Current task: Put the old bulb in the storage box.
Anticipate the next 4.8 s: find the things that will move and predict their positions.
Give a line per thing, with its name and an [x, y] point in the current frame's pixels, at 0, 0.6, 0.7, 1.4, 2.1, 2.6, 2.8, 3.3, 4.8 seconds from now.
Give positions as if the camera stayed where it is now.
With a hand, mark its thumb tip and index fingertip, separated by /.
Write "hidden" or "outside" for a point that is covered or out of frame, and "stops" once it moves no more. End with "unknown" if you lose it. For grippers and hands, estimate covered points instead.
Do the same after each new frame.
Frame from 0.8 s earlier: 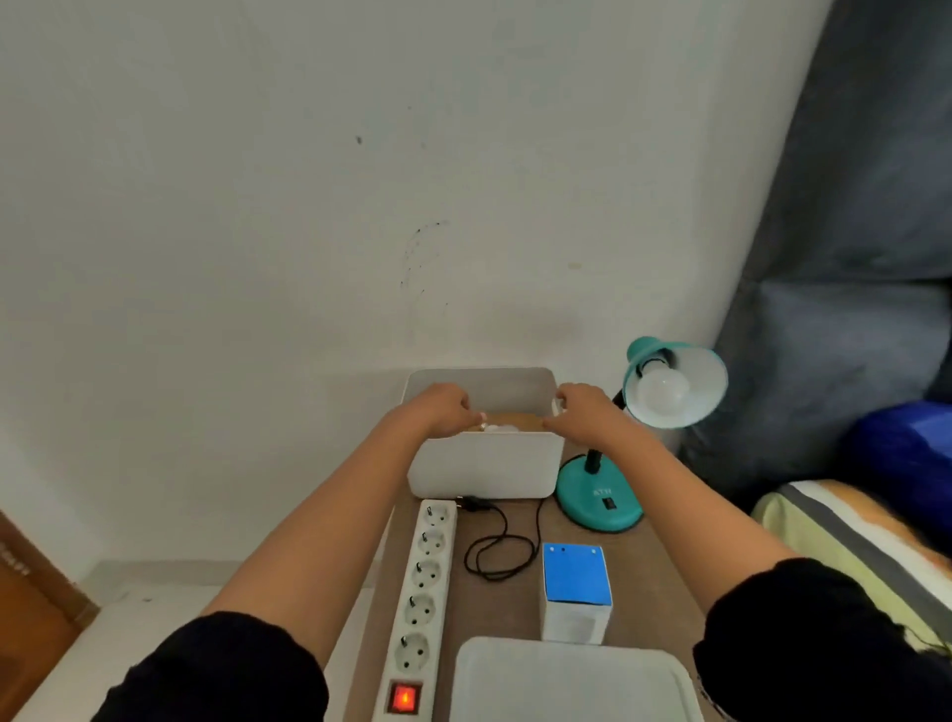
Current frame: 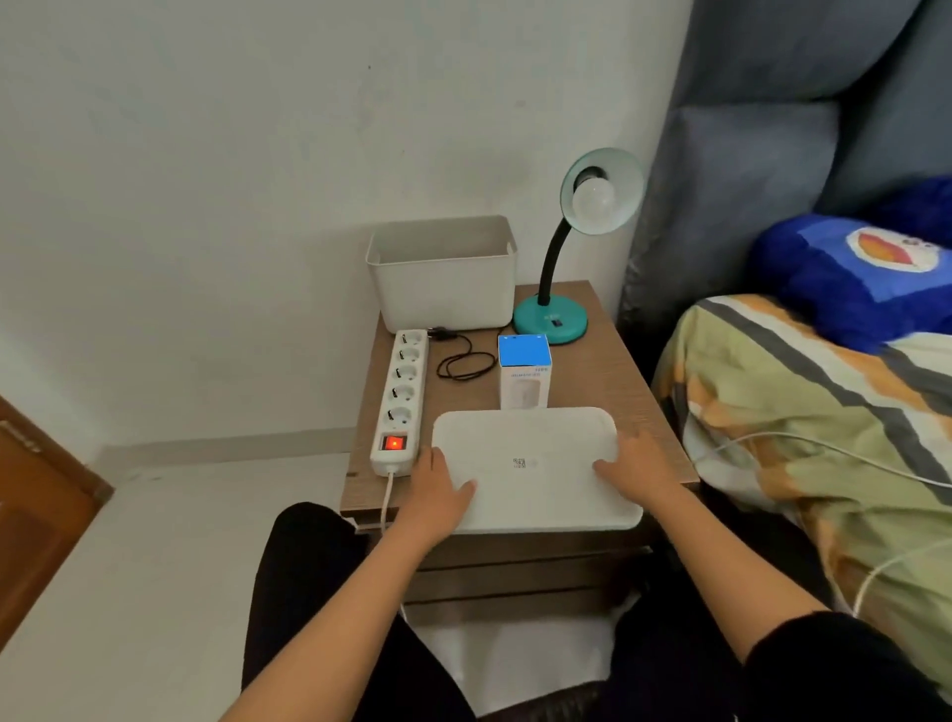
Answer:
white storage box lid: [531, 467] [537, 473] [538, 474] [488, 313] [444, 241] stops
left hand: [475, 477]/[436, 446] [479, 481]/[434, 436] [480, 481]/[433, 432] [421, 310]/[382, 258] [393, 228]/[378, 210] [396, 238]/[383, 232] [396, 234]/[381, 228] [398, 226]/[378, 223] [390, 228]/[380, 230]
right hand: [593, 459]/[613, 435] [597, 473]/[629, 438] [598, 473]/[631, 439] [563, 318]/[594, 282] [492, 222]/[520, 208] [485, 224]/[495, 228] [486, 221]/[498, 224] [486, 221]/[496, 225] [496, 222]/[509, 220]

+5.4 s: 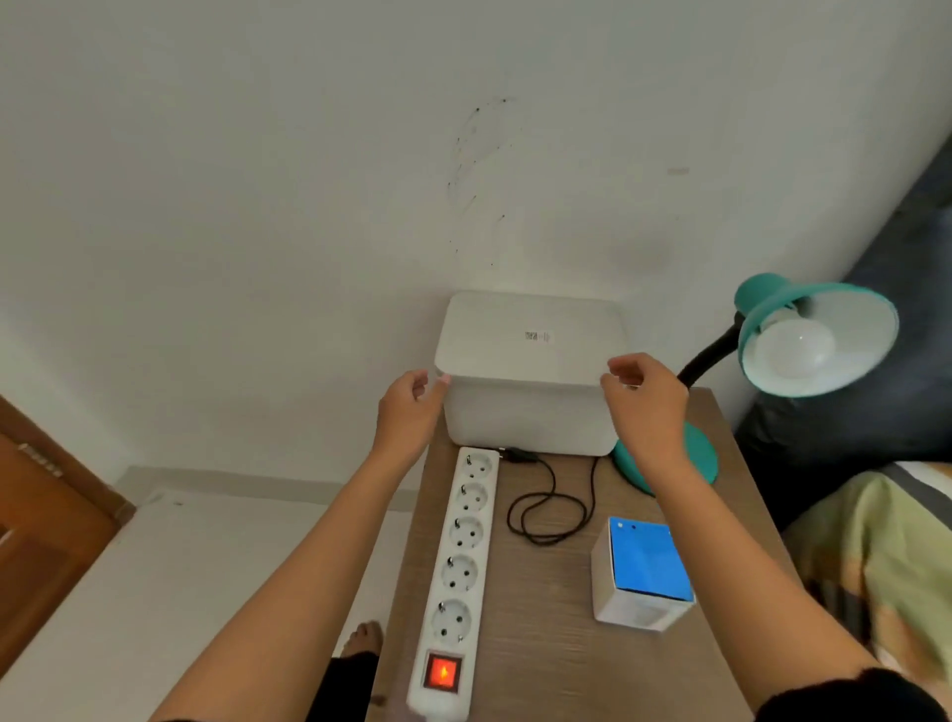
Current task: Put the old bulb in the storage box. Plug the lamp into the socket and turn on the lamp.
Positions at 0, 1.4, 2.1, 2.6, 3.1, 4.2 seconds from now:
black lamp plug with cord: [516, 454] [499, 460] [479, 463] [470, 462] [471, 467] [488, 464]
left hand: [447, 373]/[427, 367] [490, 530]/[440, 483] [490, 531]/[439, 484] [491, 529]/[440, 481] [492, 531]/[446, 487] [668, 468]/[621, 451]
right hand: [611, 372]/[610, 360] [483, 462]/[485, 453] [481, 460]/[474, 460] [462, 466]/[465, 458] [483, 452]/[481, 462] [695, 459]/[710, 438]

